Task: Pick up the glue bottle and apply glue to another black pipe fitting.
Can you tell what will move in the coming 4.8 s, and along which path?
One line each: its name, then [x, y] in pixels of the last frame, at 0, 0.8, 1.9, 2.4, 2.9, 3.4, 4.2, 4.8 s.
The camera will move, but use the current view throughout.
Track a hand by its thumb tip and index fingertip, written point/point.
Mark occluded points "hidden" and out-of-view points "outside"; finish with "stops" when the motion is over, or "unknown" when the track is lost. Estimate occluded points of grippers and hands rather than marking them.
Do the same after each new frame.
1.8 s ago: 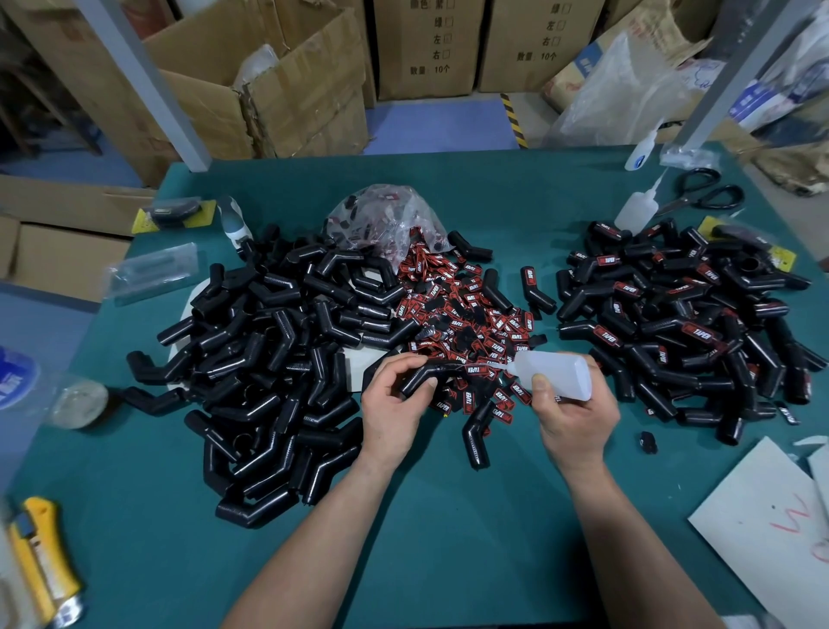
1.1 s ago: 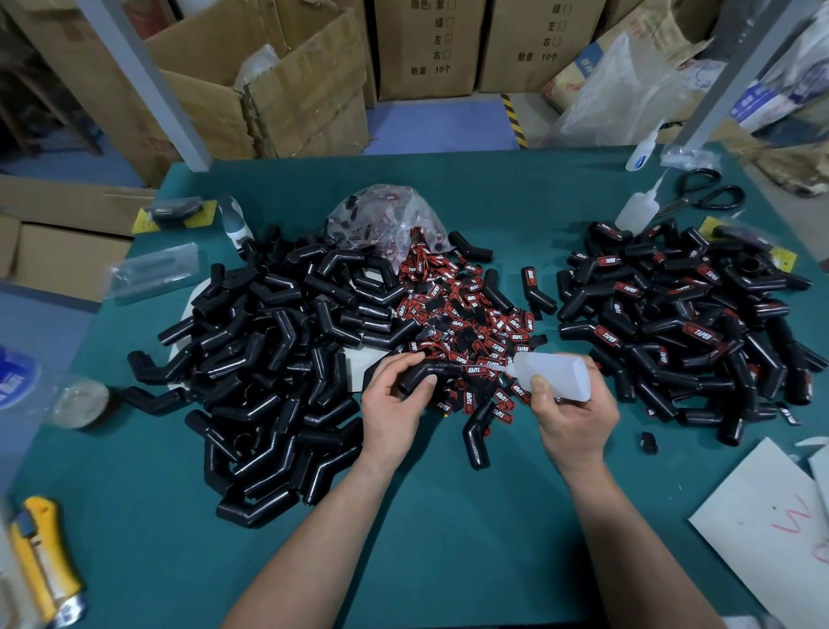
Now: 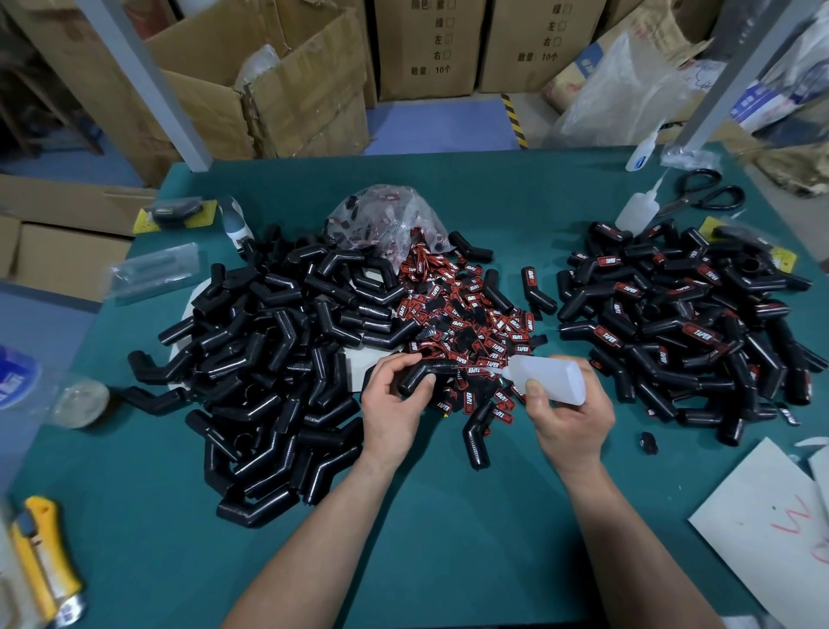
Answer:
white glue bottle: [544, 377] [542, 378] [547, 377] [547, 378] [545, 380] [563, 379] [542, 384] [547, 381]
right hand: [532, 376]/[547, 364] [531, 376]/[544, 365] [537, 376]/[551, 364] [535, 377]/[549, 364] [535, 379]/[547, 365] [552, 378]/[567, 366] [528, 385]/[540, 370] [536, 381]/[549, 368]

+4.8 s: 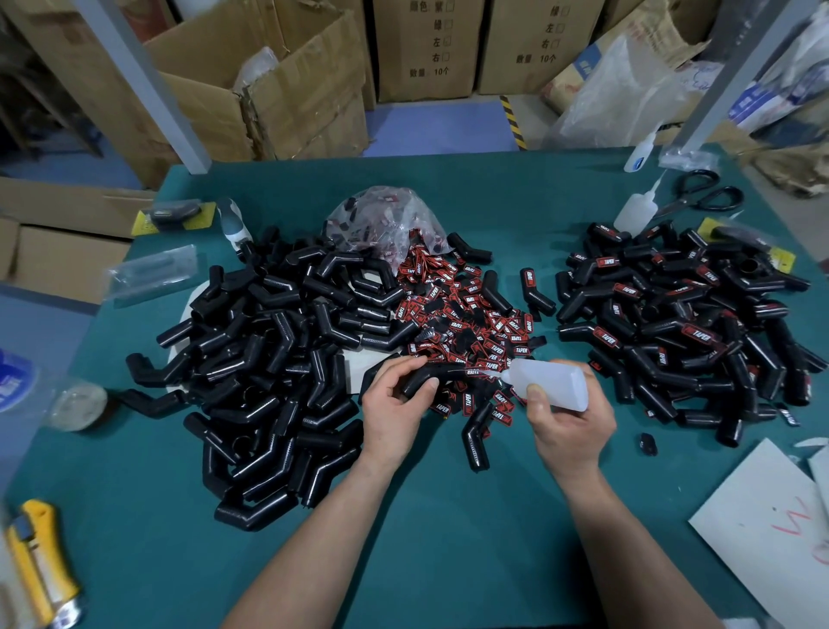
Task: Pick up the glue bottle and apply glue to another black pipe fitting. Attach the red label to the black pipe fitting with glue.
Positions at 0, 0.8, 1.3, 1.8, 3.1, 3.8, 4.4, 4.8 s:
white glue bottle: [547, 383] [532, 366] [565, 353] [558, 356] stops
small red label: hidden hidden hidden hidden [471, 367] [481, 367] [450, 376] [448, 377]
right hand: [536, 382]/[549, 369] [519, 373]/[543, 350] [556, 359]/[577, 344] [508, 374]/[508, 372] [481, 368]/[480, 361] [487, 363]/[482, 356] [464, 381]/[463, 371] [461, 379]/[458, 370]

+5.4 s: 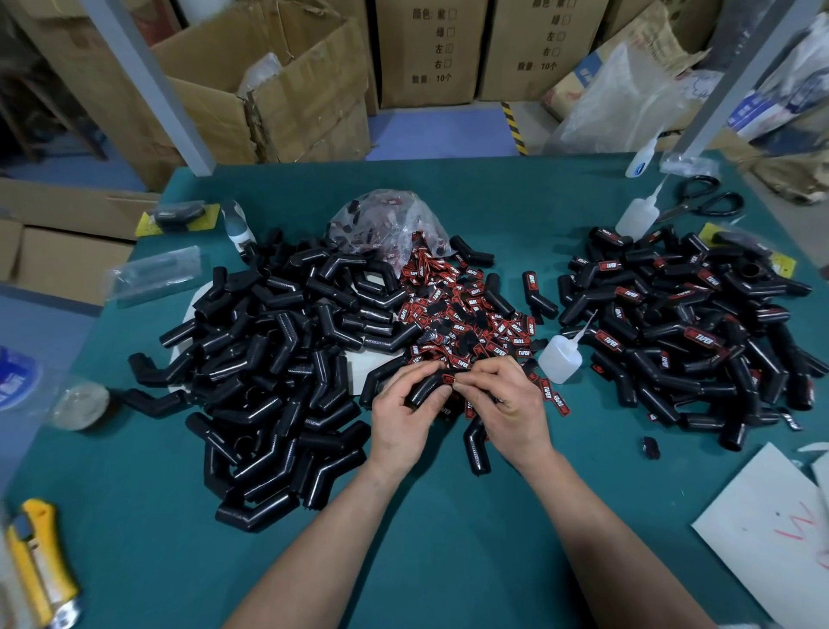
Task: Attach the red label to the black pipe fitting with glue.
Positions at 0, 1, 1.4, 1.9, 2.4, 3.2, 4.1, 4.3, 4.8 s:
right hand: [461, 383]/[459, 373] [460, 384]/[461, 368] [473, 371]/[467, 352] [456, 383]/[456, 360] [465, 373]/[457, 361] [452, 387]/[452, 365] [456, 383]/[455, 356] [456, 383]/[456, 365] [462, 384]/[455, 371]

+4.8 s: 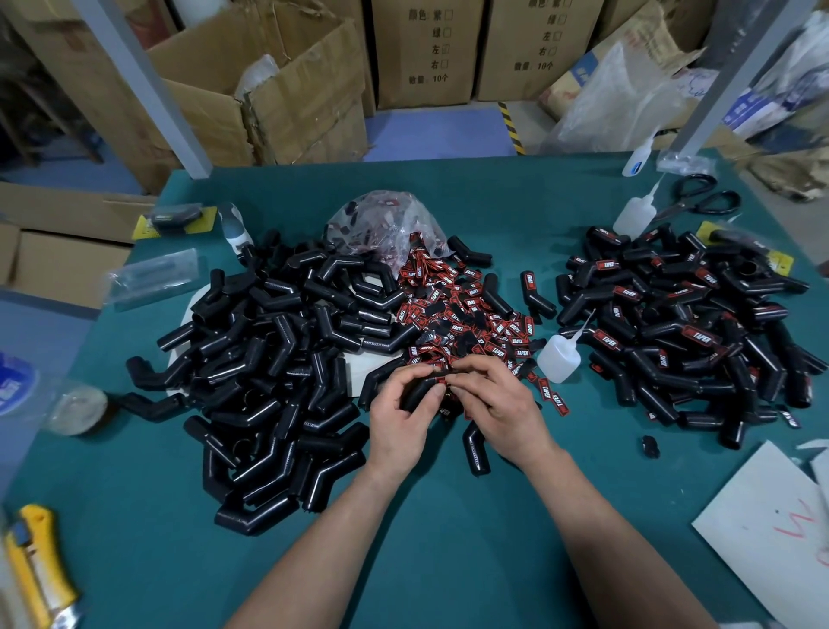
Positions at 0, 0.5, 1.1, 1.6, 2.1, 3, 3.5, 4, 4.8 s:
left hand: [438, 384]/[434, 365] [438, 384]/[438, 373] [437, 384]/[435, 374] [437, 387]/[438, 375] [435, 386]/[440, 375] [433, 385]/[441, 373] [436, 385]/[443, 374] stops

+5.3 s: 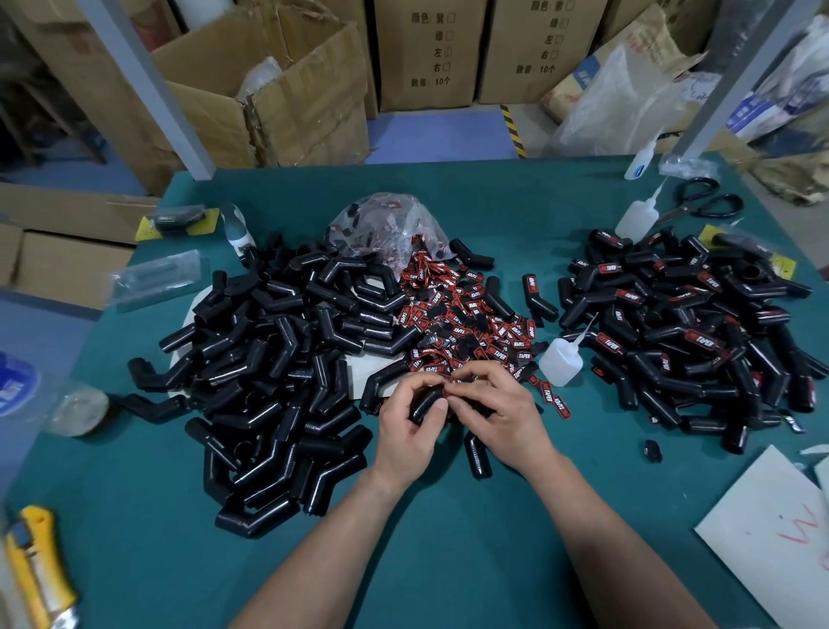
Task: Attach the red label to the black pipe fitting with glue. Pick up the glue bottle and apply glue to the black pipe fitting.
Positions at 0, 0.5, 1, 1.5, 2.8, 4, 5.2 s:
black elbow pipe fitting: [437, 393] [438, 392] [439, 392] [436, 393] [459, 395] [459, 393] [534, 415]
black elbow pipe fitting: [475, 445] [475, 445] [475, 445] [475, 445] [475, 445] [475, 445] [458, 404]
left hand: [437, 395]/[441, 376] [443, 390]/[445, 381] [445, 391]/[447, 381] [443, 390]/[446, 380] [458, 406]/[446, 396] [449, 401]/[447, 377] [462, 411]/[457, 395]
right hand: [453, 396]/[450, 382] [471, 387]/[463, 374] [463, 387]/[458, 377] [465, 388]/[459, 376] [467, 383]/[467, 369] [457, 394]/[462, 359] [548, 367]/[564, 358]

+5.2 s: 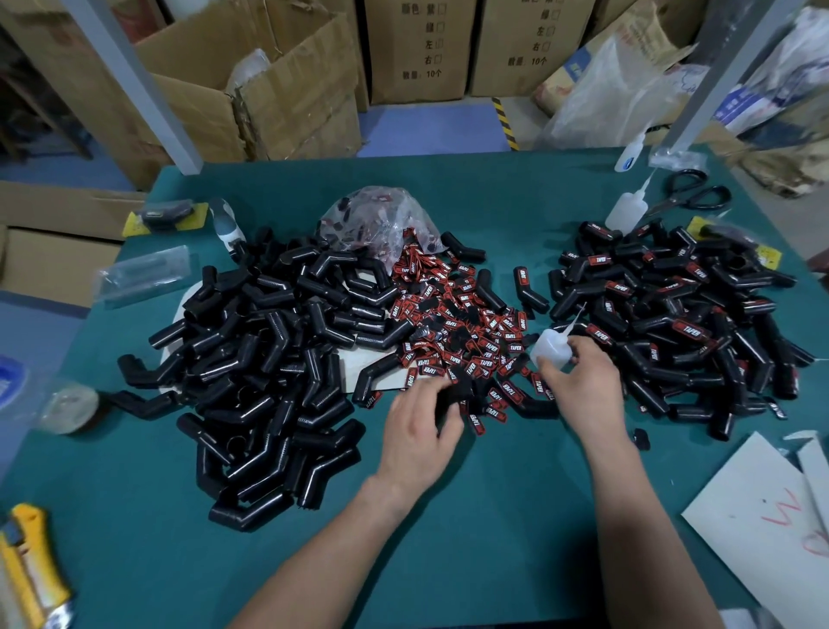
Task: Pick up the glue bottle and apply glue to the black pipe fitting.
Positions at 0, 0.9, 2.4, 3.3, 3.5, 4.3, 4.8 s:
black elbow pipe fitting: [449, 396] [420, 362] [430, 367] stops
left hand: [454, 403]/[448, 388] [426, 365]/[417, 344] [435, 372]/[423, 348] stops
right hand: [538, 359]/[554, 349] [536, 352]/[539, 339] [554, 359]/[560, 355] [554, 357]/[559, 353] [553, 357]/[558, 355] [552, 355]/[559, 342] [552, 354]/[558, 342]

